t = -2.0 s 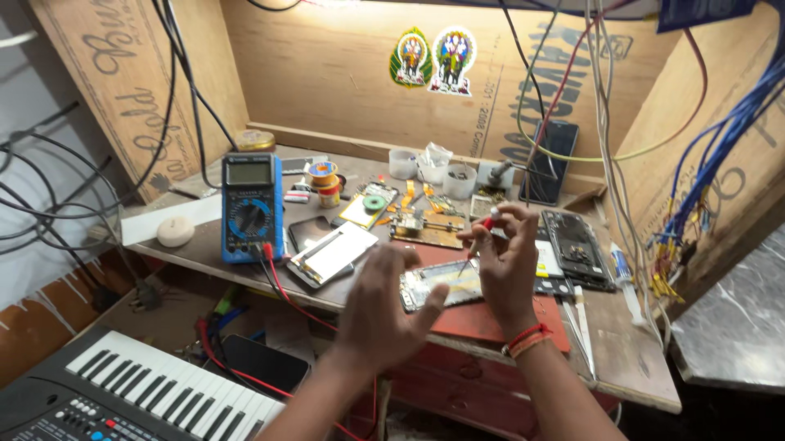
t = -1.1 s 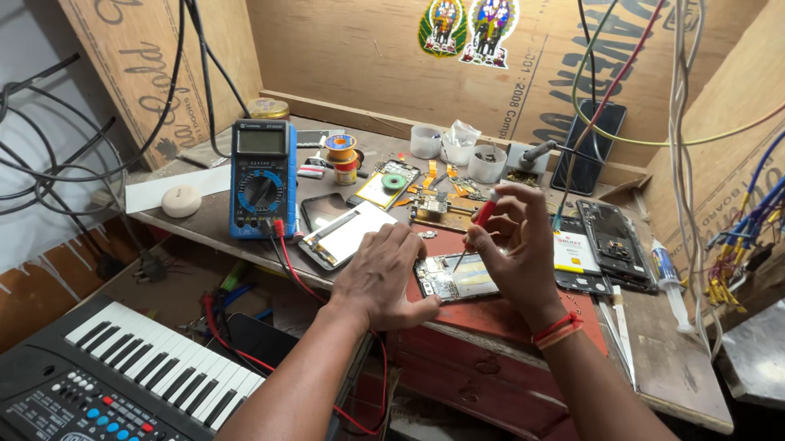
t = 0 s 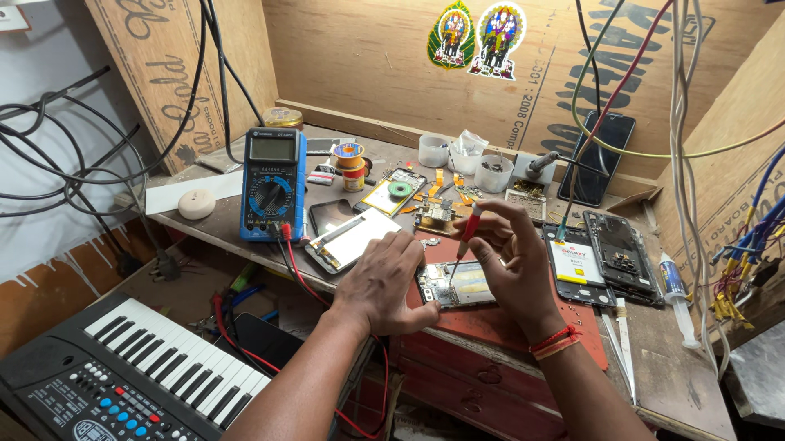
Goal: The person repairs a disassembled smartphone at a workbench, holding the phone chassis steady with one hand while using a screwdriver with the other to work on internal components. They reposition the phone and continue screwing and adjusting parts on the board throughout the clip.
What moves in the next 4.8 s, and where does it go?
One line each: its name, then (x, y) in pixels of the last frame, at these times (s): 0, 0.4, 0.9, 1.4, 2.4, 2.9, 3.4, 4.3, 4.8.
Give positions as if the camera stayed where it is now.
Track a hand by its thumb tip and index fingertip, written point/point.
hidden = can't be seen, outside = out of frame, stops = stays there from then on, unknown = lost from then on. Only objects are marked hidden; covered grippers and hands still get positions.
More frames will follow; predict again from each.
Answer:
red precision screwdriver: (466, 240) (488, 255) (507, 267) (515, 266) (570, 249) (652, 313) (648, 324) (650, 325) (644, 332)
opened smartphone chassis with circuit board: (467, 284) (492, 296) (512, 303) (517, 301) (528, 303) (528, 302) (530, 303) (532, 304) (540, 308)
left hand: (432, 310)/(414, 261) (460, 320)/(437, 276) (482, 326)/(460, 285) (488, 324)/(468, 284) (495, 321)/(472, 291) (492, 318)/(469, 295) (494, 317)/(470, 294) (497, 318)/(471, 295) (503, 322)/(478, 299)
right hand: (467, 242)/(479, 207) (485, 261)/(495, 223) (504, 277)/(517, 243) (506, 270)/(524, 238) (566, 254)/(583, 232) (622, 320)/(624, 317) (623, 332)/(622, 325) (624, 333)/(619, 324) (625, 339)/(620, 331)

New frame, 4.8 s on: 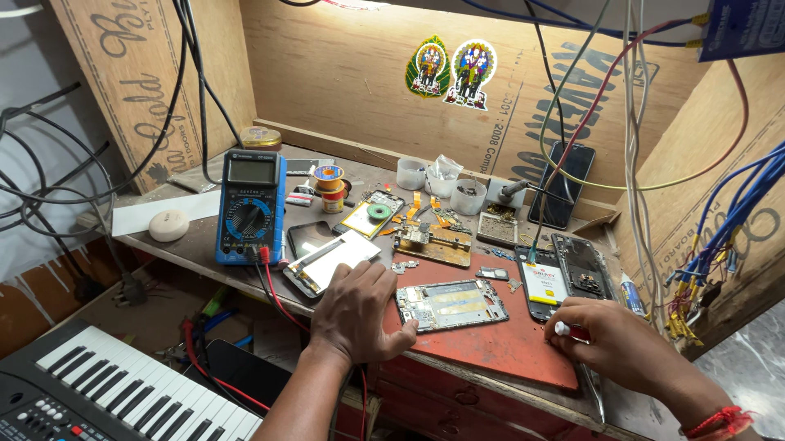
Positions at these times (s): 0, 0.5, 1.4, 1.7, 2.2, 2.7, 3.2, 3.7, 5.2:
red precision screwdriver: (572, 332) (580, 334) (574, 339) (540, 312) (438, 294) (442, 294) (440, 297) (445, 297) (461, 284)
opened smartphone chassis with circuit board: (451, 305) (458, 307) (460, 309) (460, 310) (461, 312) (459, 311) (461, 313) (466, 314) (480, 326)
left hand: (410, 323)/(385, 297) (420, 326)/(390, 300) (421, 327)/(392, 301) (419, 329)/(391, 303) (424, 335)/(398, 301) (424, 332)/(398, 301) (427, 333)/(402, 302) (432, 336)/(408, 303) (449, 346)/(422, 316)
right hand: (550, 341)/(547, 332) (557, 344)/(557, 333) (559, 349)/(554, 336) (522, 325)/(516, 316) (428, 306)/(434, 301) (431, 308)/(433, 299) (428, 309)/(437, 303) (431, 309)/(439, 306) (458, 284)/(472, 253)

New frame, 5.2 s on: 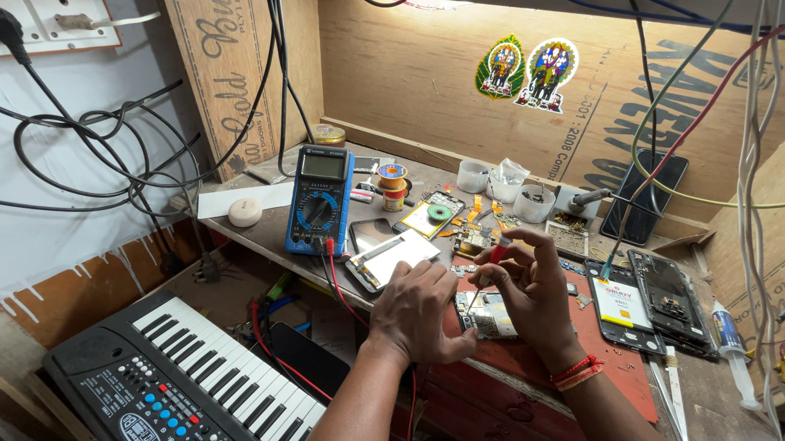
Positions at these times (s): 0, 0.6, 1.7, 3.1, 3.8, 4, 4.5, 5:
red precision screwdriver: (489, 267) (480, 273) (487, 272) (483, 271) (496, 256) (503, 253) (524, 244) (543, 237)
right hand: (486, 268)/(503, 235) (483, 284)/(490, 244) (479, 281)/(495, 241) (478, 283)/(491, 247) (486, 262)/(514, 223) (491, 254)/(522, 218) (512, 244)/(548, 214) (527, 240)/(568, 212)

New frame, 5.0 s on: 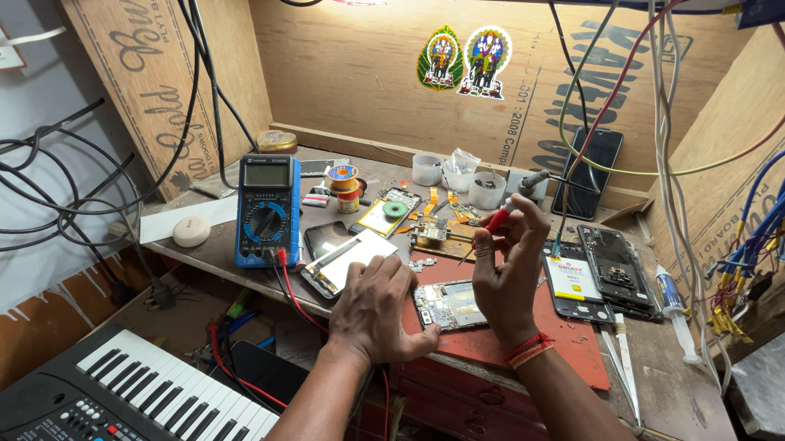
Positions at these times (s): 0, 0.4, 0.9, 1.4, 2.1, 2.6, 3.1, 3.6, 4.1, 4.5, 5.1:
red precision screwdriver: (492, 225) (504, 222) (486, 231) (474, 241) (477, 249) (510, 239) (532, 252) (535, 250) (478, 272) stops
opened smartphone chassis with circuit board: (466, 304) (464, 302) (470, 303) (469, 305) (476, 307) (482, 306) stops
left hand: (433, 333)/(407, 289) (433, 333)/(410, 288) (441, 334)/(432, 275) (441, 337)/(441, 289) (444, 339)/(443, 292) (450, 340)/(445, 294) (454, 340)/(449, 294) (451, 341)/(426, 267) (445, 336)/(424, 287) stops
right hand: (478, 230)/(512, 198) (490, 224)/(525, 193) (474, 233)/(491, 201) (464, 242)/(471, 214) (469, 240)/(481, 209) (496, 228)/(501, 216) (513, 225)/(508, 221) (512, 228)/(506, 222) (457, 261)/(456, 261) (459, 252)/(457, 252) (459, 254)/(458, 251)

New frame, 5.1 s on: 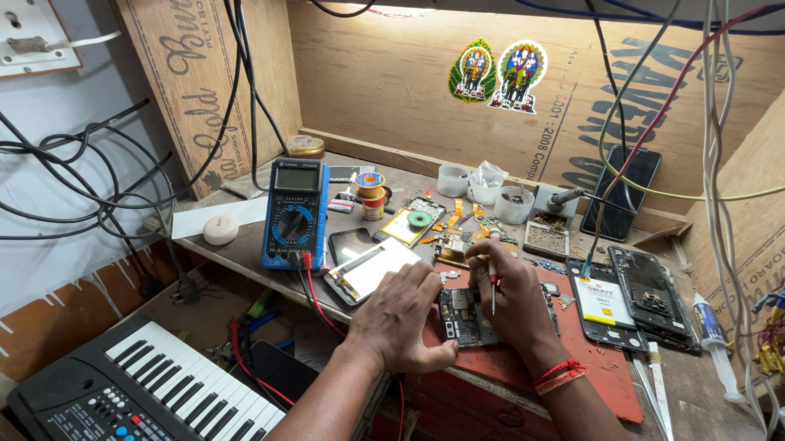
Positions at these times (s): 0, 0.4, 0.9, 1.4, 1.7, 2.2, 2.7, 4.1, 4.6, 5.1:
red precision screwdriver: (493, 277) (493, 276) (505, 272) (513, 279) (514, 279) (528, 285) (543, 280) (538, 277) (534, 277) (530, 275)
right hand: (470, 260)/(469, 257) (471, 260)/(469, 256) (487, 251)/(485, 247) (494, 252)/(486, 248) (498, 259)/(486, 256) (510, 262)/(496, 260) (525, 255)/(509, 250) (519, 251)/(503, 249) (514, 252)/(499, 248) (513, 250)/(498, 247)

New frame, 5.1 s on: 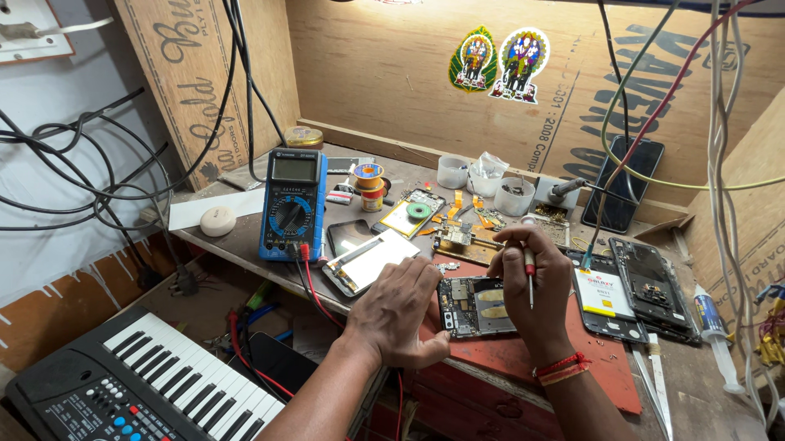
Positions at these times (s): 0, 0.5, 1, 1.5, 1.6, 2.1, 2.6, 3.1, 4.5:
red precision screwdriver: (530, 267) (532, 266) (531, 266) (532, 266) (530, 266) (527, 271) (673, 316) (637, 350) (632, 340)
right hand: (514, 243)/(499, 240) (513, 241)/(498, 238) (515, 240)/(499, 238) (515, 239)/(498, 237) (514, 240)/(499, 238) (508, 240)/(500, 233) (626, 302)/(624, 299) (614, 338)/(603, 330) (604, 346)/(598, 321)

